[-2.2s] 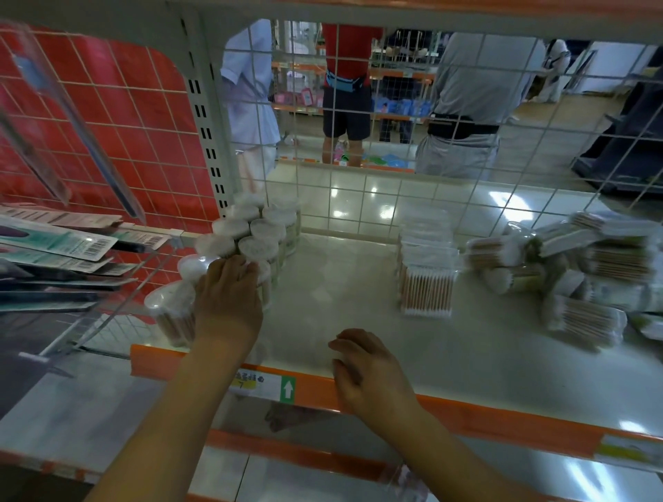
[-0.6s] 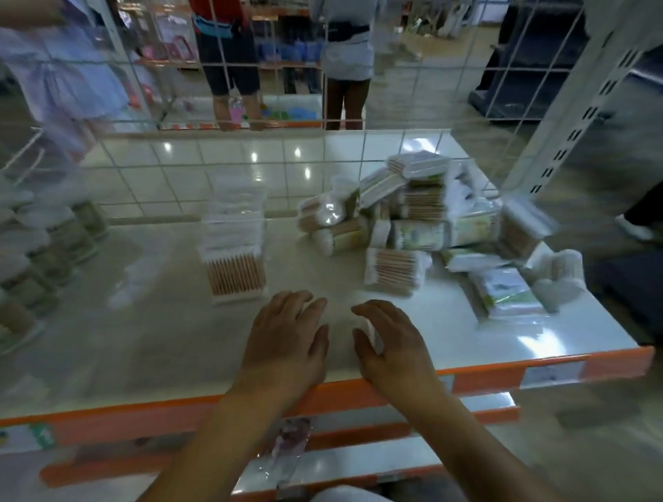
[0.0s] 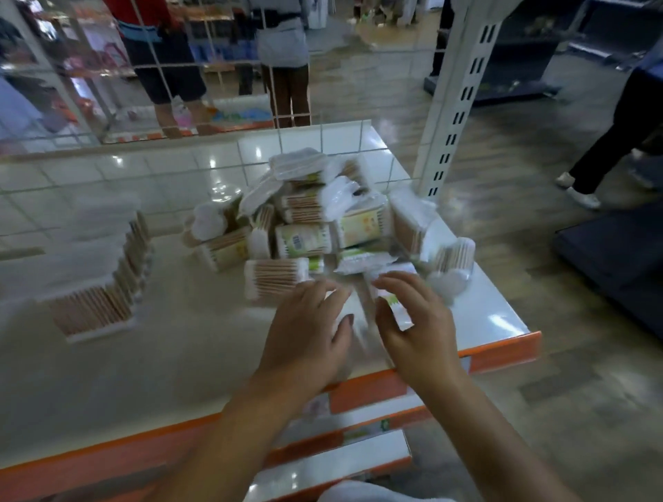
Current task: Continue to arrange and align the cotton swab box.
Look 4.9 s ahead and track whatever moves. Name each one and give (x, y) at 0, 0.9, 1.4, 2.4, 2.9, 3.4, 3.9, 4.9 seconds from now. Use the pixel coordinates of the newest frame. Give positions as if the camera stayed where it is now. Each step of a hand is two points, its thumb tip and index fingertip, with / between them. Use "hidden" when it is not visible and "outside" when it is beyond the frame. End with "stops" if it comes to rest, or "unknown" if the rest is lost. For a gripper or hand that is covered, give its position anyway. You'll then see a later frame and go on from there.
heart-shaped cotton swab tub: (453, 267) (463, 283) (447, 277) (413, 274) (299, 292) (33, 343) outside outside
left hand: (348, 314)/(346, 293) (408, 294)/(413, 282) (396, 286)/(398, 274) (421, 306)/(400, 250) (339, 327)/(292, 252) (116, 384)/(72, 310) outside outside
right hand: (380, 294)/(371, 282) (465, 298)/(435, 263) (442, 301)/(451, 266) (417, 264)/(412, 259) (292, 315)/(329, 236) (60, 364)/(83, 279) outside outside

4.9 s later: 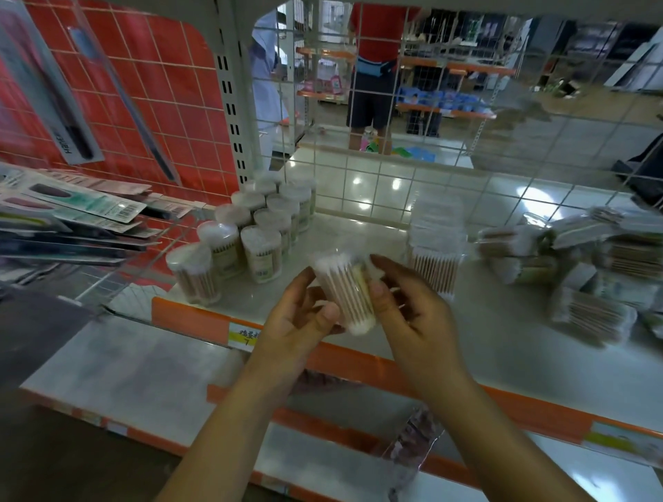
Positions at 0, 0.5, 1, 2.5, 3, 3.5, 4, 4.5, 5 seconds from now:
heart-shaped cotton swab tub: (346, 292) (344, 290) (265, 276) (259, 270) stops
left hand: (350, 308)/(333, 263) (352, 314)/(344, 281) (202, 282)/(198, 250) (260, 271)/(261, 250) (396, 299)/(388, 277) (554, 332)/(529, 311) outside/(659, 372) outside outside
right hand: (367, 278)/(368, 249) (343, 300)/(350, 246) (267, 289)/(269, 267) (264, 288)/(269, 247) (415, 307)/(409, 287) (612, 353)/(593, 339) outside outside outside

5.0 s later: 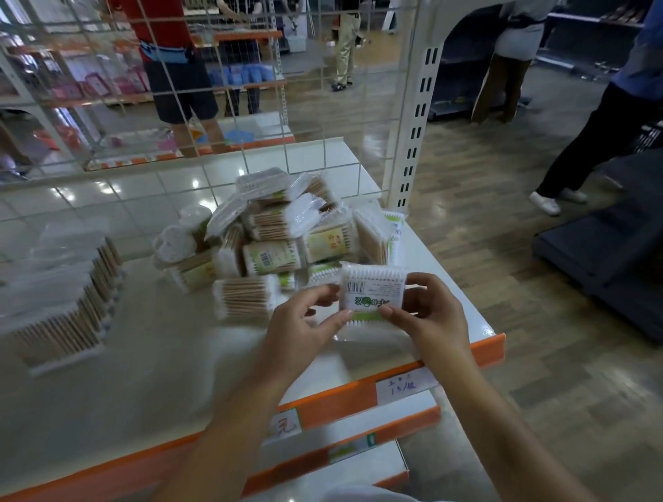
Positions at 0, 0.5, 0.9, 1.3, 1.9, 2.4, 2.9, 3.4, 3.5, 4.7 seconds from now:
flat cotton swab packet with green label: (371, 297) (359, 295) (351, 317) (356, 292) (291, 288) (122, 344) (23, 362) (20, 358) (20, 357) (32, 358)
left hand: (348, 313)/(344, 291) (343, 283)/(340, 250) (362, 293)/(369, 253) (342, 308)/(342, 282) (290, 337)/(285, 305) (112, 347)/(115, 289) outside/(1, 363) (13, 418)/(17, 388) (4, 408)/(7, 377) (151, 320)/(165, 312)
right hand: (377, 309)/(395, 285) (387, 282)/(416, 247) (353, 322)/(346, 293) (370, 304)/(367, 286) (276, 306)/(288, 277) (149, 344)/(128, 319) (46, 350)/(45, 328) (44, 329)/(59, 320) (47, 330)/(58, 318) (224, 297)/(222, 283)

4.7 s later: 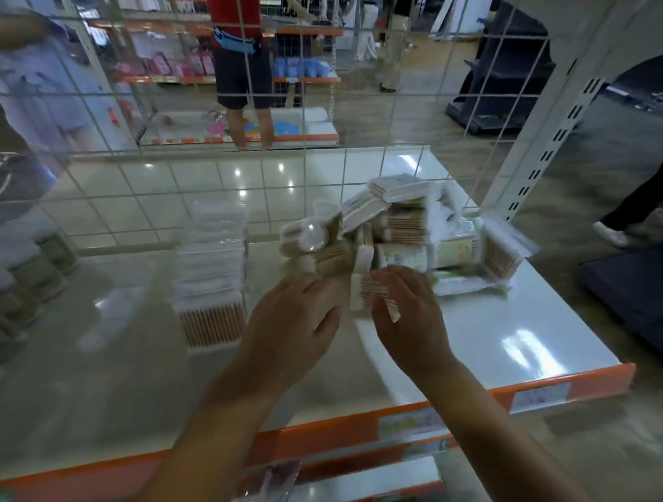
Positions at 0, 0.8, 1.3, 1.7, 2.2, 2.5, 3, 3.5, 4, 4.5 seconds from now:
flat cotton swab packet with green label: (400, 187) (388, 190) (398, 218) (362, 288) (349, 305) (347, 311) (337, 300) (352, 288) (293, 328) (207, 333)
left hand: (337, 306)/(332, 298) (368, 221)/(364, 199) (351, 244)/(348, 225) (347, 279)/(342, 245) (355, 340)/(341, 289) (358, 345)/(334, 299) (353, 333)/(323, 300) (338, 315)/(311, 272) (275, 333)/(265, 313) (170, 340)/(175, 323)
right hand: (382, 292)/(372, 278) (384, 206)/(386, 180) (416, 223)/(405, 210) (387, 304)/(377, 301) (387, 291)/(378, 285) (398, 299)/(372, 289) (360, 307)/(347, 299) (346, 305)/(350, 272) (297, 335)/(297, 301) (216, 325)/(215, 300)

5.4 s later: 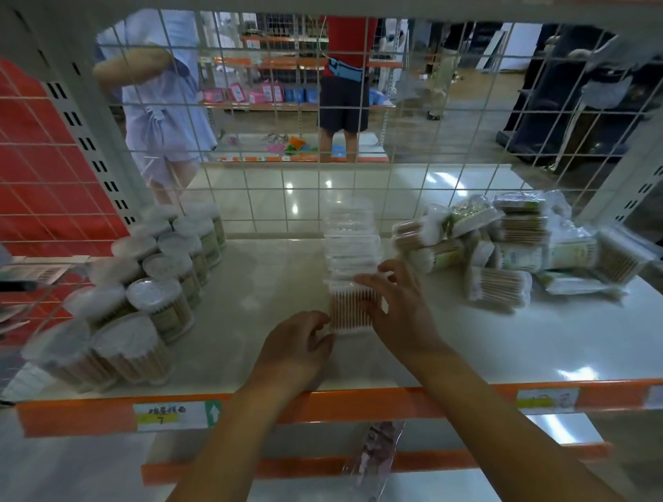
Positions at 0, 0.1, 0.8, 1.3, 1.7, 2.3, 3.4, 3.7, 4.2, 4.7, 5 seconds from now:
flat cotton swab packet with green label: (624, 256) (624, 256) (624, 256) (624, 256) (624, 256) (624, 256) (615, 257) (613, 247) (646, 252) outside outside
left hand: (331, 325)/(330, 307) (331, 324)/(331, 306) (346, 322)/(339, 307) (401, 317)/(392, 304) (478, 318)/(452, 308) (589, 320)/(558, 316) (610, 292)/(599, 277) (637, 264)/(605, 240) (641, 248)/(630, 245) outside/(638, 247) (657, 265)/(631, 244)
right hand: (369, 305)/(357, 279) (365, 298)/(360, 274) (369, 328)/(368, 287) (415, 323)/(402, 291) (495, 325)/(473, 302) (604, 328)/(587, 301) (608, 276)/(615, 253) (612, 288)/(612, 262) (656, 288)/(643, 266) outside outside

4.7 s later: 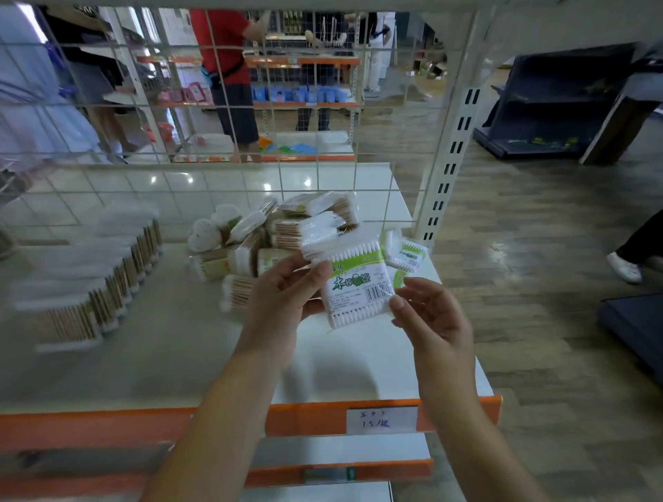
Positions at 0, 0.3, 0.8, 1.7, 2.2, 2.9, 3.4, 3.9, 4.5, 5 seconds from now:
flat cotton swab packet with green label: (352, 279) (350, 278) (355, 283) (358, 314) (317, 331) (132, 326) (41, 334) (36, 336) (32, 337) (43, 338)
left hand: (330, 267)/(333, 255) (319, 276)/(321, 252) (322, 286)/(333, 258) (369, 329)/(352, 324) (317, 338)/(305, 298) (126, 329)/(116, 301) (31, 324)/(37, 298) (27, 322)/(33, 299) (24, 322)/(31, 298) (40, 316)/(35, 279)
right hand: (391, 300)/(401, 284) (389, 305)/(394, 294) (389, 307)/(390, 296) (345, 325)/(359, 313) (339, 333)/(325, 318) (171, 336)/(152, 315) (102, 347)/(93, 330) (87, 355)/(90, 333) (75, 358)/(82, 330) (71, 342)/(94, 312)

